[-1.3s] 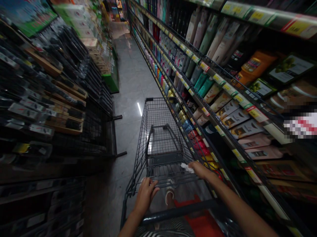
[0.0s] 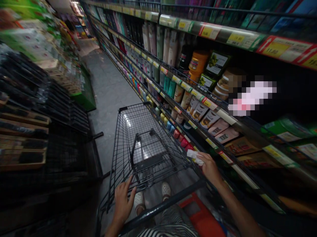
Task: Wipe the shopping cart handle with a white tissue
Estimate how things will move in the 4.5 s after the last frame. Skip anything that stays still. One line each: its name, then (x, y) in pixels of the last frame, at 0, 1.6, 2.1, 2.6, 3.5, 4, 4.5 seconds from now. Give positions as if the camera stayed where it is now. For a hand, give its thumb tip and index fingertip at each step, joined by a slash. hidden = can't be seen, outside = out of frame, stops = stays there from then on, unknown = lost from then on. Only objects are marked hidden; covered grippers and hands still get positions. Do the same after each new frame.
white tissue: (195, 157) hidden (179, 155) (180, 171) (196, 172) (188, 165) (186, 166)
left hand: (137, 187)/(135, 176) (156, 186)/(158, 180) (156, 186)/(158, 179) (157, 185)/(158, 179) (161, 171)/(161, 166) (139, 206)/(138, 193) (133, 206)/(131, 198)

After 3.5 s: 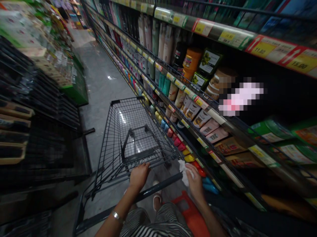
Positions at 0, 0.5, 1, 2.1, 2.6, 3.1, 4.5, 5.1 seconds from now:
black wire shopping cart: (133, 146) (136, 145) (133, 146) (127, 156) (127, 160) (119, 166) (125, 151) (137, 135)
white tissue: (184, 171) (177, 164) (174, 165) (140, 188) (149, 190) (163, 185) (159, 173) (131, 176)
left hand: (149, 169)/(149, 165) (122, 206)/(123, 192) (116, 206)/(115, 197) (119, 209)/(117, 203) (114, 219)/(113, 206) outside/(93, 225) (97, 228)/(97, 214) (115, 196)/(110, 190)
right hand: (187, 169)/(184, 166) (178, 170)/(172, 165) (175, 170)/(169, 167) (139, 193)/(135, 192) (148, 189)/(146, 188) (166, 181)/(164, 180) (163, 174)/(161, 172) (133, 181)/(133, 179)

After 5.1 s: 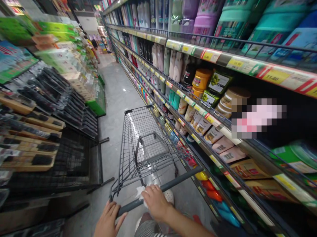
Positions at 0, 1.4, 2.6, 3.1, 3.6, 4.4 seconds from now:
black wire shopping cart: (149, 149) (141, 143) (144, 143) (148, 150) (150, 161) (134, 174)
white tissue: (141, 194) (172, 161) (172, 161) (160, 182) (190, 180) (160, 201)
left hand: (126, 214)/(121, 207) (126, 197)/(121, 194) (129, 195)/(126, 193) (126, 218)/(125, 208) outside/(112, 219) outside
right hand: (144, 200)/(143, 196) (176, 162)/(173, 161) (176, 161)/(174, 160) (165, 189)/(160, 187) (199, 187)/(193, 181) (170, 202)/(163, 204)

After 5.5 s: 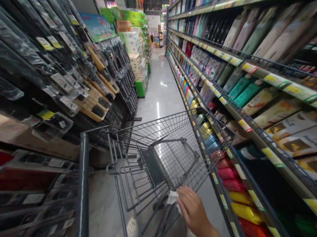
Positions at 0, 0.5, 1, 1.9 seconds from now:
black wire shopping cart: (156, 161) (155, 174) (154, 205) outside
white tissue: (174, 199) (151, 232) outside outside
right hand: (181, 202)/(175, 198) outside outside outside

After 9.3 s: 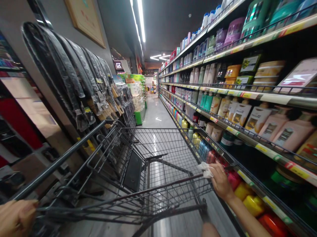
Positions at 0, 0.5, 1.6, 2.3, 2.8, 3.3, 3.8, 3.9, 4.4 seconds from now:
black wire shopping cart: hidden (144, 166) (149, 161) (151, 159) (153, 160) (152, 161) stops
white tissue: (206, 170) (200, 172) (230, 171) (231, 168) (242, 157) (219, 151) (225, 170) (219, 172) (187, 172)
right hand: (212, 175)/(205, 170) (208, 174)/(201, 174) (231, 176)/(229, 170) (232, 170)/(231, 167) (239, 160)/(242, 156) (220, 153)/(217, 152) (229, 179)/(223, 169) (223, 182)/(216, 170) (193, 182)/(186, 168)

